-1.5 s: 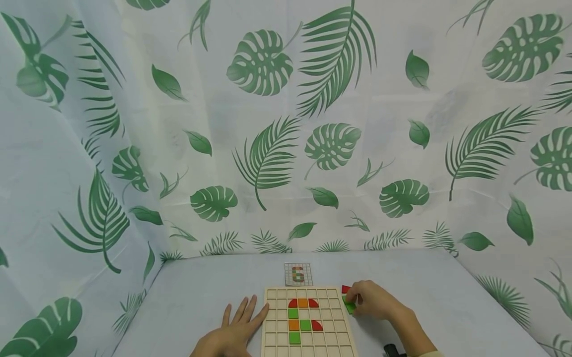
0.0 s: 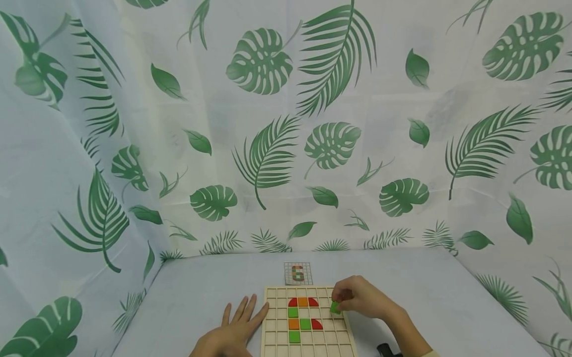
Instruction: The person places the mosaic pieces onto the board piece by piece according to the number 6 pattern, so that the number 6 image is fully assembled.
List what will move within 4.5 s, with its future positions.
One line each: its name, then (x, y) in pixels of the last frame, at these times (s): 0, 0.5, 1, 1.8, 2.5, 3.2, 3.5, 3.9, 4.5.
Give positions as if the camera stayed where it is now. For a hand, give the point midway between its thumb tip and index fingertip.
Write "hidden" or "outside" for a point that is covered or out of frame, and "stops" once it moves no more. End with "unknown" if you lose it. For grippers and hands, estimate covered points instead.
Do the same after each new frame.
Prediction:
green square mosaic tile: (335, 308) (325, 318) (319, 331) (319, 337) (318, 335) (318, 330) stops
right hand: (344, 305) (332, 315) (327, 328) (326, 335) (326, 331) (348, 291) (365, 287) (379, 297) (374, 301)

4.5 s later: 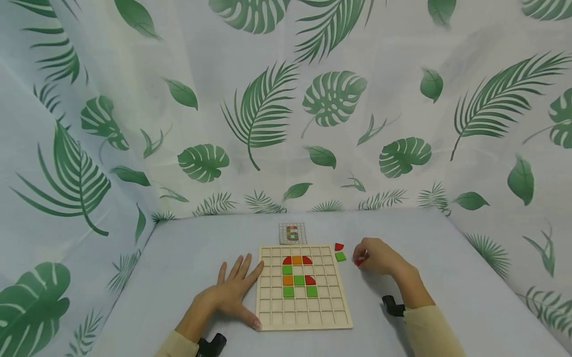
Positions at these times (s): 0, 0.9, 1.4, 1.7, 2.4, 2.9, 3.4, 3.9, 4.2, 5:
red quarter-circle mosaic tile: (359, 263) (320, 262) (297, 287) (291, 297) (290, 305) stops
right hand: (366, 264) (326, 262) (303, 283) (298, 292) (296, 301) (293, 305) stops

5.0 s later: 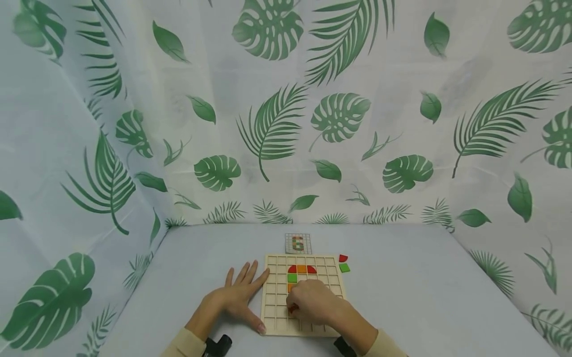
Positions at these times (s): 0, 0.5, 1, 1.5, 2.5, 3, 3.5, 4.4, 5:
green square mosaic tile: (344, 268) (344, 268) (344, 268) (344, 268) (345, 270) (344, 266) (335, 265) (320, 275) (310, 295)
right hand: (298, 313) (303, 291) (335, 253) (349, 252) (352, 271) (351, 265) (341, 262) (325, 277) (317, 297)

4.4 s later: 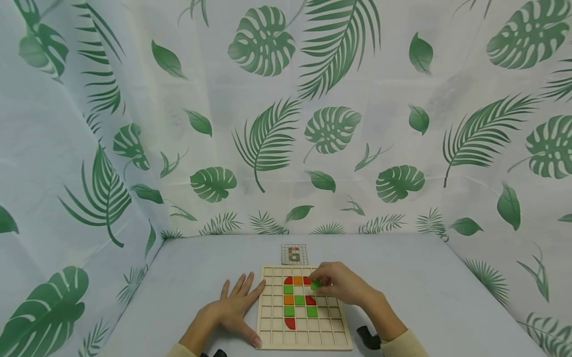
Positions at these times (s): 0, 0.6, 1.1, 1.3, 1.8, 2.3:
green square mosaic tile: (316, 285) (305, 305) (302, 321) stops
right hand: (320, 286) (312, 307) (307, 323) (308, 325) (309, 326) (307, 318)

